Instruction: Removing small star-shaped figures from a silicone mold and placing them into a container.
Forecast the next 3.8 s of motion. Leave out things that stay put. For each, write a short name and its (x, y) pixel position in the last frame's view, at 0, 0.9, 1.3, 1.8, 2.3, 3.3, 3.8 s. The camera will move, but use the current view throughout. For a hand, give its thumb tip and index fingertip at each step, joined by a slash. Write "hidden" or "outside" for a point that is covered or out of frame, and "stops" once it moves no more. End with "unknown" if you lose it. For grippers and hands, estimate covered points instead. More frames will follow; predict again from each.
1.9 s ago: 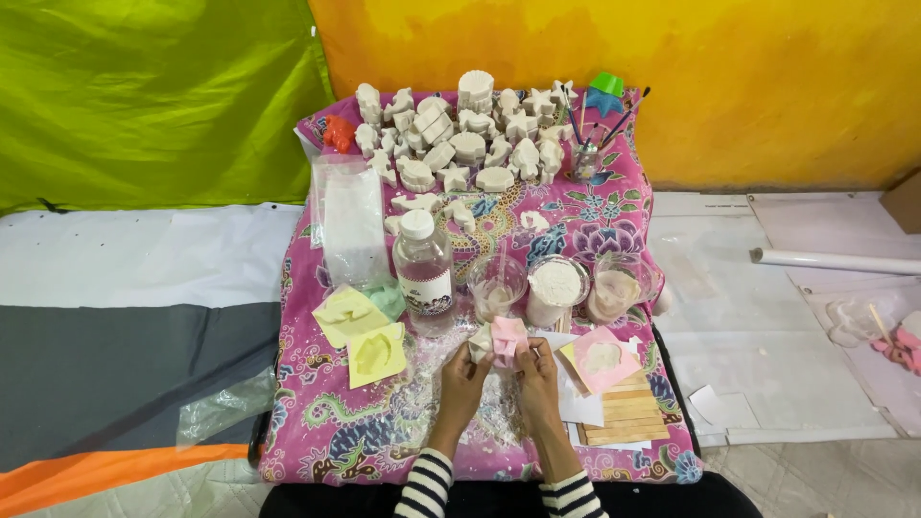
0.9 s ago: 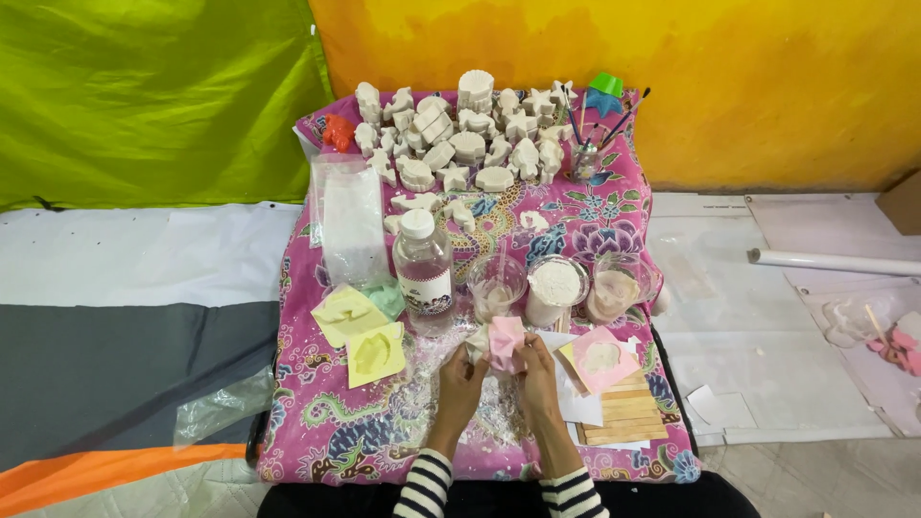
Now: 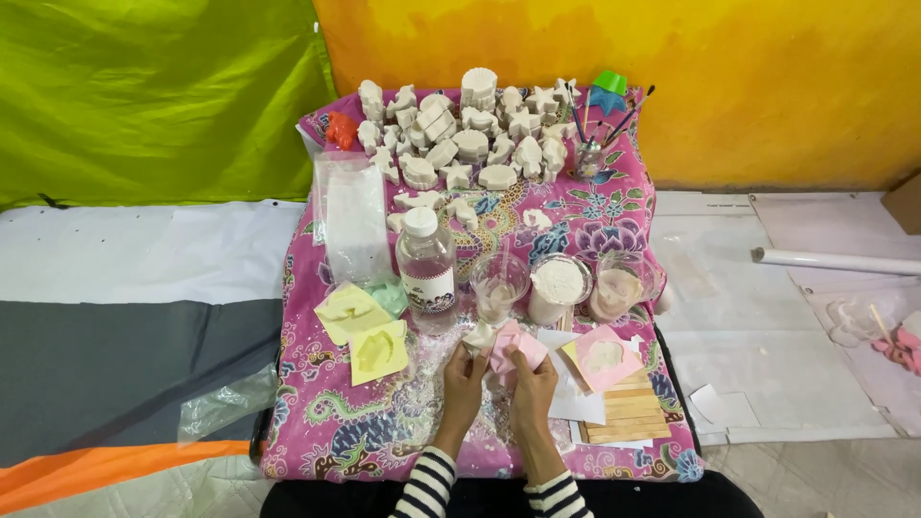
white plaster star: (479, 338) (474, 339) (477, 339) (484, 334) (497, 327) stops
crumpled pink silicone mold: (517, 350) (548, 344) (525, 354) stops
left hand: (488, 352)/(491, 341) (471, 349)/(478, 335) (474, 350)/(481, 338) (485, 346)/(486, 334) (491, 335)/(490, 318) stops
right hand: (512, 350)/(512, 344) (555, 338)/(557, 334) (533, 350)/(540, 341) (523, 352)/(558, 335) (580, 327)/(578, 329) (582, 321)/(586, 318) (590, 321)/(595, 319)

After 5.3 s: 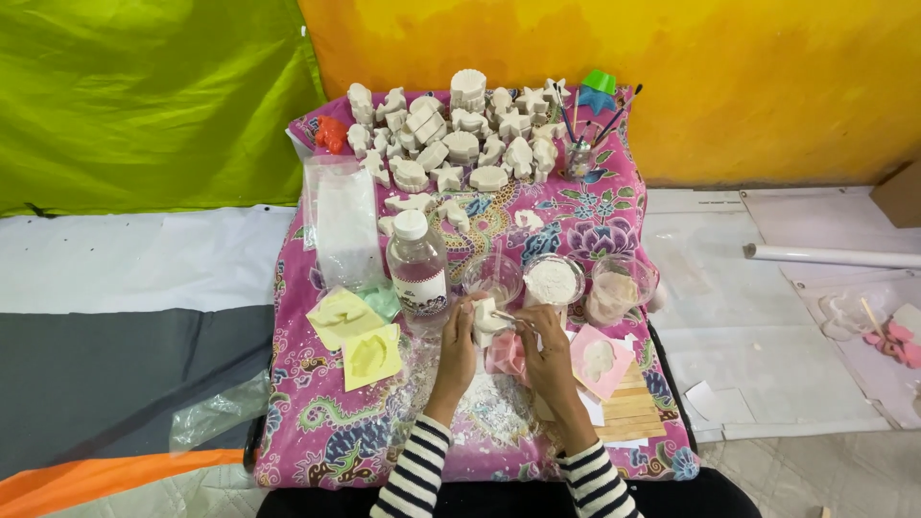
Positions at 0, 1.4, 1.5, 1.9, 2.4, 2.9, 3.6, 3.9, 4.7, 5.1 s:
small wooden craft stick: (511, 318) (508, 316) (515, 311) (505, 317) (509, 313) (509, 327) (506, 330) (517, 327) (491, 327) (489, 332)
left hand: (467, 306)/(487, 294) (467, 283)/(494, 291) (468, 283)/(494, 292) (469, 286)/(498, 298) (463, 286)/(493, 296) (466, 291)/(492, 291) (475, 301)/(488, 290) (468, 297)/(484, 287) (460, 301)/(482, 279) (458, 313)/(476, 288)
right hand: (517, 322)/(508, 314) (525, 320)/(514, 316) (525, 316)/(514, 309) (522, 321)/(510, 315) (526, 317)/(513, 311) (493, 328)/(491, 314) (490, 326)/(489, 322) (504, 324)/(498, 317) (496, 333)/(495, 336) (494, 338)/(491, 342)

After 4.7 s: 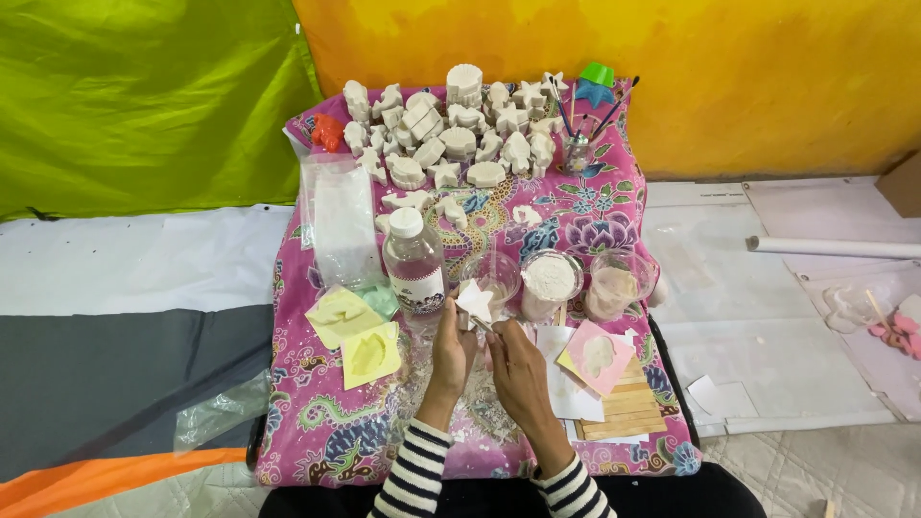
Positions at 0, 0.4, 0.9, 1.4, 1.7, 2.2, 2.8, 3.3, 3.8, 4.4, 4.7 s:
white plaster star: (473, 304) (472, 311) (471, 314) (473, 315) stops
small wooden craft stick: (485, 325) (483, 330) (483, 324) (479, 326) (481, 317) (481, 318) (474, 325) (471, 328) (501, 307) (494, 326) (494, 326)
left hand: (452, 300)/(475, 277) (451, 311)/(469, 286) (450, 315)/(469, 295) (451, 315)/(468, 293) (451, 320)/(472, 300) (456, 323)/(478, 304) (455, 321)/(480, 317) (451, 323)/(477, 305) (484, 335)/(474, 305) stops
right hand: (489, 331)/(489, 334) (488, 336)/(485, 340) (489, 331)/(486, 340) (483, 333)/(483, 336) (489, 325)/(490, 327) (488, 325)/(488, 328) (479, 330)/(480, 332) (477, 335)/(477, 338) (504, 318)/(497, 316) (509, 337)/(502, 331) (503, 336)/(494, 330)

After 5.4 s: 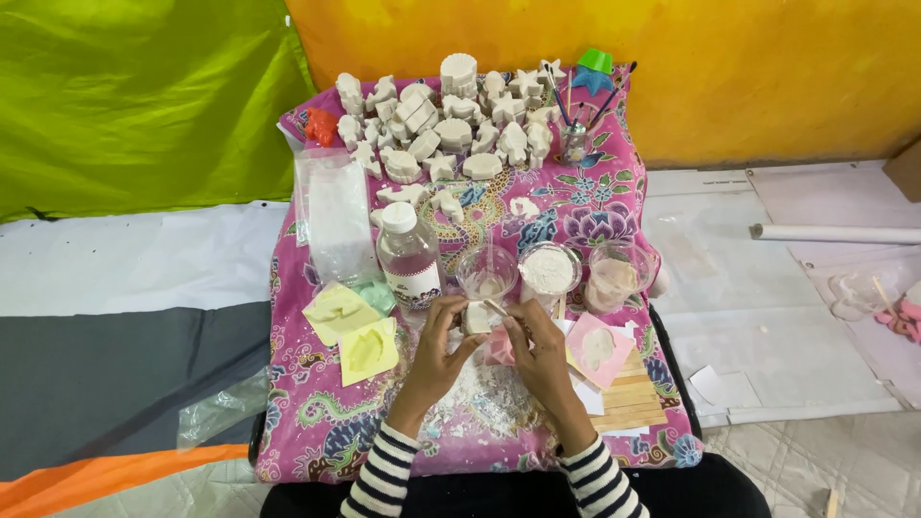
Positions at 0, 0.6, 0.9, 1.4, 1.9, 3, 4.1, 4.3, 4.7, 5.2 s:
white plaster star: (479, 317) (471, 314) (469, 322) (471, 329) (468, 332) (465, 338) stops
small wooden craft stick: (498, 308) (487, 317) (495, 309) (485, 312) (481, 321) (477, 324) (485, 341) (483, 338) (485, 334) (484, 347)
left hand: (486, 333)/(475, 304) (472, 325)/(473, 300) (458, 328)/(474, 306) (452, 326)/(473, 309) (446, 323)/(476, 315) (442, 324)/(475, 318) (449, 319)/(478, 325) (449, 319)/(478, 325) (449, 315)/(478, 322) (446, 312)/(476, 317)
right hand: (506, 316)/(498, 312) (493, 323)/(486, 323) (498, 320)/(491, 321) (496, 323)/(489, 324) (493, 330)/(491, 332) (491, 330)/(480, 324) (508, 337)/(497, 341) (506, 333)/(497, 337) (509, 332)/(499, 334) (504, 344)/(495, 346)

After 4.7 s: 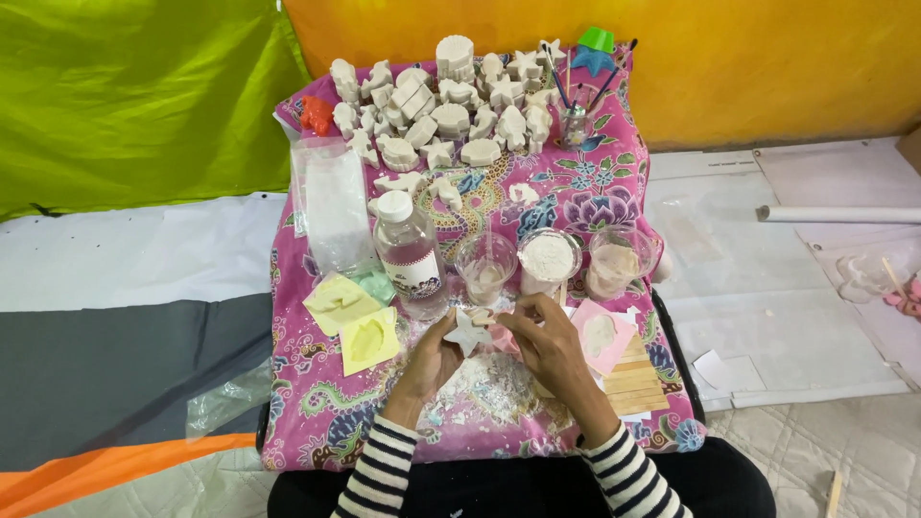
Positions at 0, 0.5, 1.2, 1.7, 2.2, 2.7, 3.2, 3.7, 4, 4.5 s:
white plaster star: (468, 332) (464, 328) (473, 328) (471, 324) (469, 317) (466, 312) stops
small wooden craft stick: (486, 322) (486, 336) (492, 312) (491, 313) (490, 306) (465, 335) (469, 339) (468, 336) (468, 335) (455, 343)
left hand: (450, 304)/(479, 311) (447, 300)/(478, 306) (454, 302)/(481, 306) (452, 303)/(481, 303) (443, 311)/(473, 296) (437, 312)/(469, 291) stops
right hand: (511, 320)/(500, 323) (506, 333)/(497, 335) (512, 315)/(503, 315) (511, 317)/(498, 316) (506, 315)/(497, 308) (485, 339)/(471, 337) (483, 353)/(473, 337) (484, 352)/(475, 332) (479, 357)/(471, 334) (477, 361)/(466, 345)

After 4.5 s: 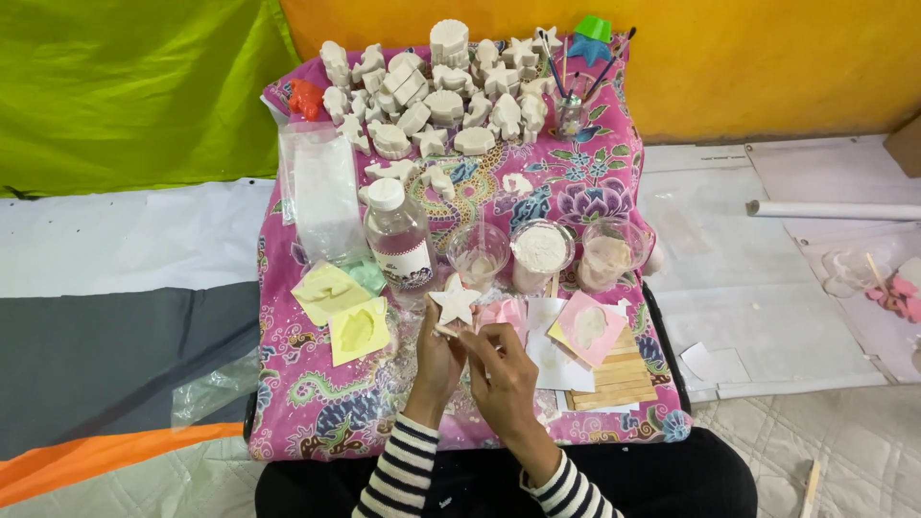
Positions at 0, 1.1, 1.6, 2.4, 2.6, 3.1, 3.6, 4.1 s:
white plaster star: (455, 302) (460, 305) (458, 303) (469, 318) stops
small wooden craft stick: (450, 331) (464, 328) (474, 320) (486, 303) (478, 310) (475, 308) (480, 302) (475, 313)
left hand: (426, 300)/(461, 285) (433, 303)/(465, 291) (431, 300)/(466, 285) (444, 301)/(474, 286) stops
right hand: (472, 350)/(461, 333) (477, 342)/(470, 326) (485, 334)/(482, 319) (500, 310)/(490, 307) (497, 315)/(487, 312) (492, 318)/(479, 313) (493, 313)/(485, 305) (491, 322)/(482, 315)

